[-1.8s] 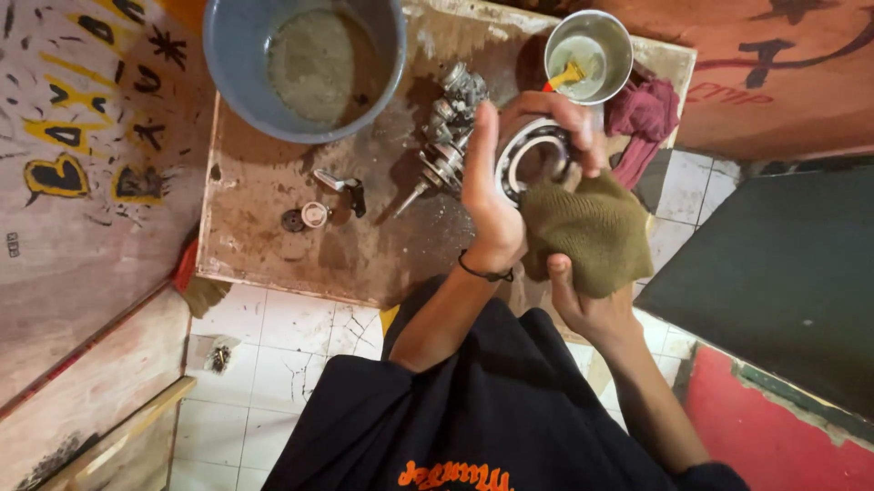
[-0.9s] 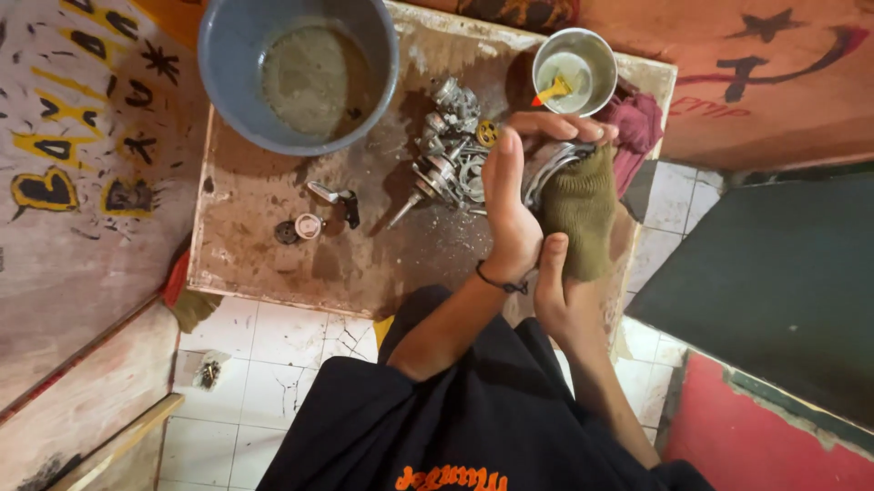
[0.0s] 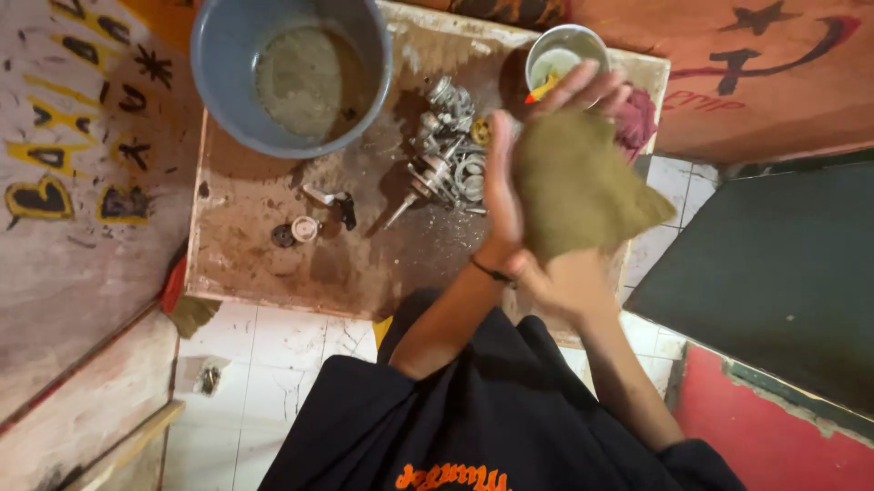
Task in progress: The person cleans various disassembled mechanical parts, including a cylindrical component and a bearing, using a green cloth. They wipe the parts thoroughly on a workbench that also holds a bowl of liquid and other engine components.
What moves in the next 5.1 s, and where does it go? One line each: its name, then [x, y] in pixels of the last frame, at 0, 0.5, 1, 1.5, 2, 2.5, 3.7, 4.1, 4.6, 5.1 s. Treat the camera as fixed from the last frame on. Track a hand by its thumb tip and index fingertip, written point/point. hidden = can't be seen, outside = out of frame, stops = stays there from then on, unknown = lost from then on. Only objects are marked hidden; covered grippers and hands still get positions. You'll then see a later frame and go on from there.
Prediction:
steel ball bearing: hidden hidden [563, 179] [547, 175] hidden hidden [549, 176] [542, 176] [557, 179] [544, 170]
olive green cloth: [580, 184] [599, 155] [607, 155] [603, 166] [579, 174] [567, 194] [665, 220] [601, 217] [608, 206] [592, 235]
left hand: [491, 106]/[583, 93] [524, 115]/[602, 96] [521, 129]/[596, 86] [478, 116]/[580, 65] [497, 114]/[594, 69] [483, 115]/[582, 76] [480, 137]/[578, 103] [488, 147]/[564, 115] [512, 128]/[603, 111] [460, 122]/[558, 111]
right hand: [536, 220]/[556, 168] [557, 192]/[559, 150] [581, 215]/[590, 132] [551, 215]/[578, 158] [548, 241]/[572, 150] [529, 235]/[546, 176] [637, 208]/[660, 189] [568, 231]/[592, 177] [573, 233]/[593, 184] [553, 261]/[551, 210]

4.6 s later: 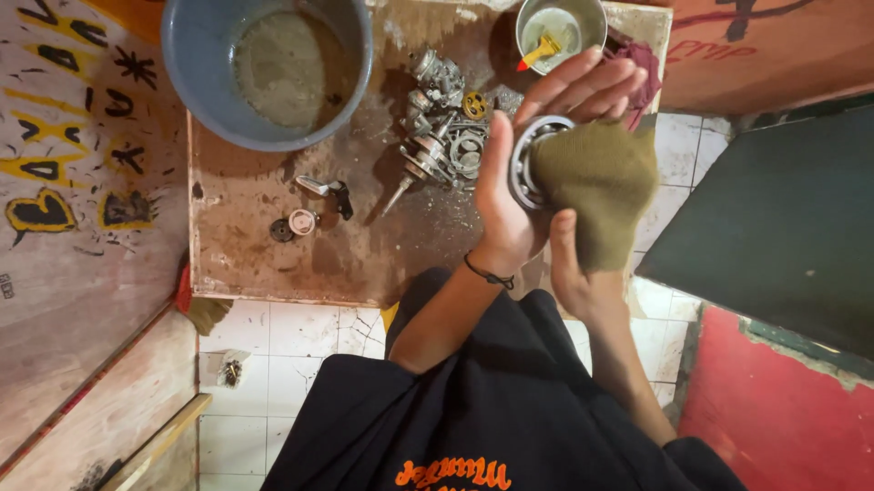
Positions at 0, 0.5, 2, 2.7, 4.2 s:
steel ball bearing: [541, 161] [524, 153] [528, 168] [527, 161] hidden
olive green cloth: [601, 184] [584, 217] [604, 253] [628, 211] [598, 172]
left hand: [487, 107]/[588, 80] [430, 105]/[533, 87] [527, 180]/[578, 54] [462, 141]/[542, 46] [558, 116]/[591, 93]
right hand: [564, 216]/[584, 160] [545, 247]/[540, 192] [552, 232]/[545, 224] [612, 229]/[625, 168] [559, 213]/[570, 131]

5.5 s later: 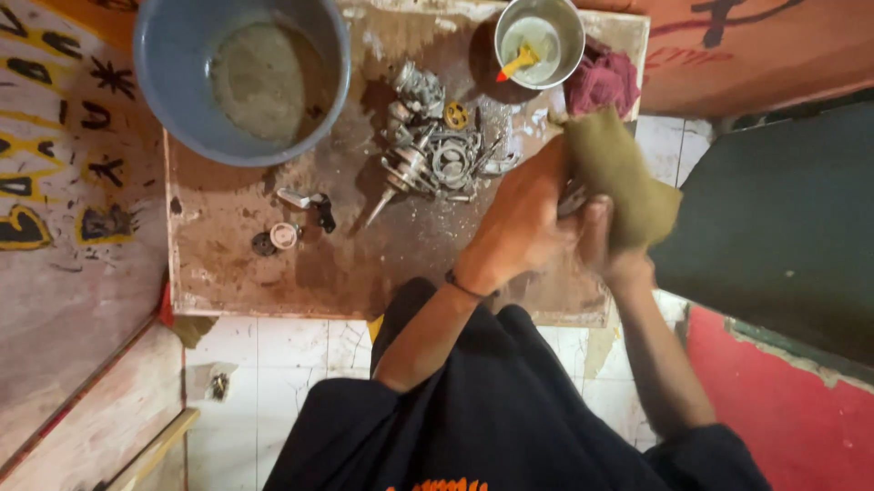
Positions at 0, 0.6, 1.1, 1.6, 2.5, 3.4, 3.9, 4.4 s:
steel ball bearing: [572, 203] [576, 191] [579, 181] [547, 126] [581, 172] [608, 203] [589, 198] [590, 185]
olive green cloth: [621, 177] [619, 173] [639, 154] [577, 187] [627, 221] [622, 180] [692, 164] [602, 207]
left hand: [600, 206]/[589, 140] [572, 205]/[581, 136] [581, 191]/[589, 130] [549, 131]/[555, 108] [608, 147]/[558, 56] [653, 179]/[589, 85] [653, 160]/[621, 85] [604, 129]/[558, 58]
right hand: [594, 206]/[588, 193] [596, 212]/[584, 174] [623, 171]/[610, 148] [543, 230]/[561, 181] [626, 215]/[620, 170] [583, 216]/[642, 163] [809, 204]/[727, 138] [588, 271]/[569, 196]

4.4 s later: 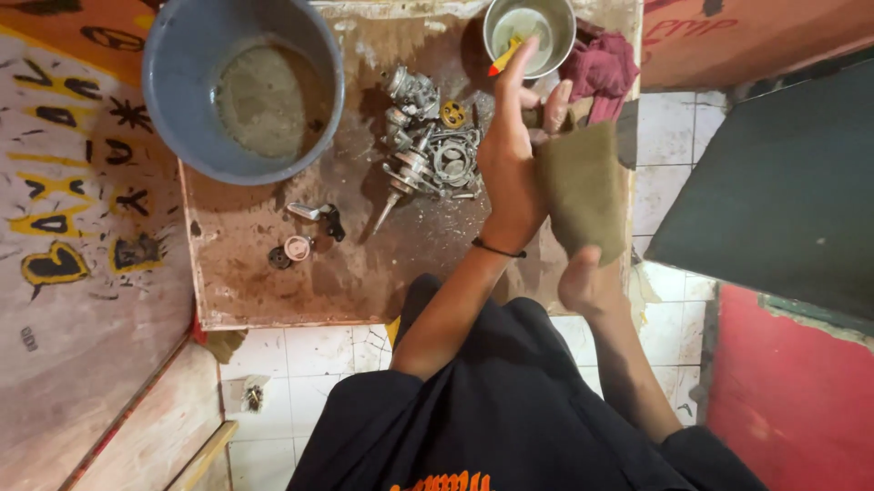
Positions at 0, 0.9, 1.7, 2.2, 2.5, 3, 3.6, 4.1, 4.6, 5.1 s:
steel ball bearing: [573, 167] [575, 145] [589, 144] [591, 143] [592, 142] [547, 125] hidden hidden hidden hidden
olive green cloth: [583, 188] [623, 136] [537, 137] [586, 149] [574, 144] [593, 153] [602, 141] stops
left hand: [580, 109]/[524, 43] [506, 145]/[578, 153] [486, 133]/[502, 131] [533, 131]/[573, 117] [554, 142]/[548, 135] [493, 116]/[507, 100] [586, 110]/[563, 124] [552, 121]/[529, 100] [563, 136]/[567, 134] [595, 142]/[596, 138]
right hand: [573, 254]/[552, 181] [609, 133]/[604, 107] [619, 139]/[597, 124] [630, 141]/[601, 106] [604, 152]/[575, 123] [620, 228]/[619, 213] [598, 155]/[584, 133] [605, 165]/[612, 140] [596, 164]/[586, 153] [590, 163]/[589, 143]

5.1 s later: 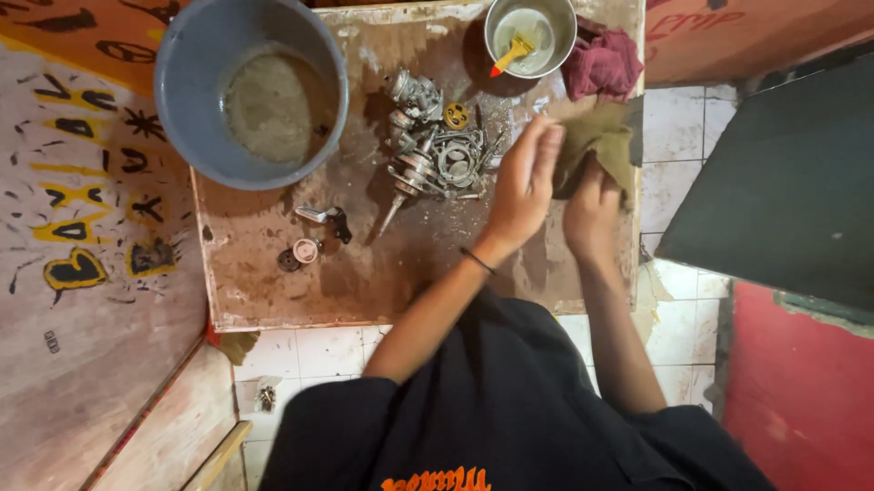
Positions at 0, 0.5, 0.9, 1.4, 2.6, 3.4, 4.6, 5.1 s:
steel ball bearing: hidden hidden hidden hidden hidden [600, 140] hidden [527, 124]
olive green cloth: [594, 143] [585, 166] [568, 163] [582, 144] [591, 142] [606, 167] [611, 158] [576, 164]
left hand: [589, 147]/[591, 143] [567, 165]/[561, 158] [520, 122]/[528, 114] [523, 116]/[528, 109] [548, 141]/[553, 133] [525, 161]/[549, 150] [551, 171]/[551, 135] [464, 119]/[505, 106]
right hand: [588, 166]/[588, 146] [570, 186]/[561, 178] [578, 168]/[573, 146] [585, 166]/[595, 139] [582, 163]/[588, 141] [592, 170]/[599, 133] [597, 155]/[610, 131] [632, 193]/[631, 162]

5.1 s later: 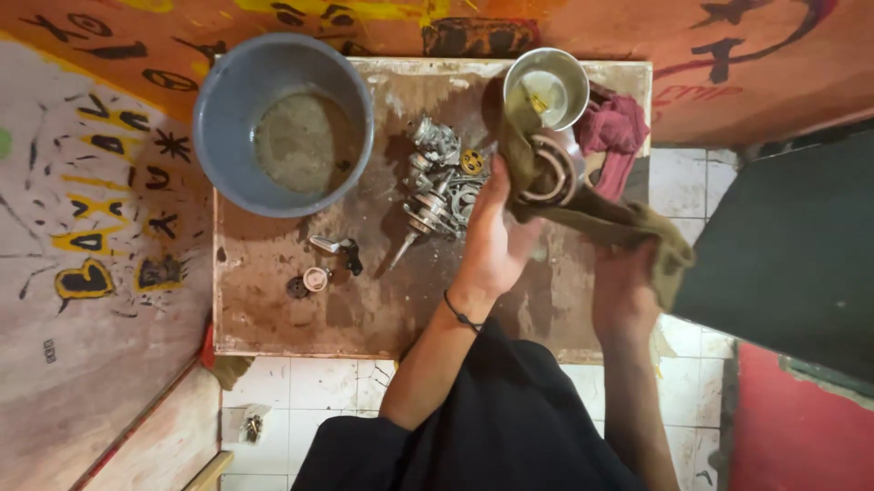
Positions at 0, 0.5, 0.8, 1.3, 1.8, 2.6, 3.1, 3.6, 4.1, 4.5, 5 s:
steel ball bearing: [549, 170] [604, 199] [665, 178] [618, 188] [560, 163] [554, 174] [586, 200] [613, 210] [601, 205] [589, 204] [590, 200]
olive green cloth: [594, 211] [635, 219] [613, 198] [661, 212] [728, 210] [582, 221] [594, 252] [642, 253] [613, 260] [657, 232] [604, 278]
left hand: [489, 162]/[529, 152] [557, 184]/[578, 175] [545, 184]/[554, 166] [616, 213]/[613, 186] [569, 182]/[568, 160] [513, 148]/[567, 129] [574, 176]/[611, 181] [607, 191]/[640, 198] [583, 188]/[626, 192] [572, 183]/[622, 200] [557, 164]/[627, 178]
right hand: [647, 242]/[647, 213] [602, 213]/[628, 182] [717, 177]/[666, 184] [661, 195]/[659, 174] [834, 220]/[791, 191] [561, 249]/[563, 214] [587, 246]/[589, 229] [612, 247]/[611, 224] [580, 260]/[579, 236] [617, 235]/[631, 213] [570, 303]/[577, 270]

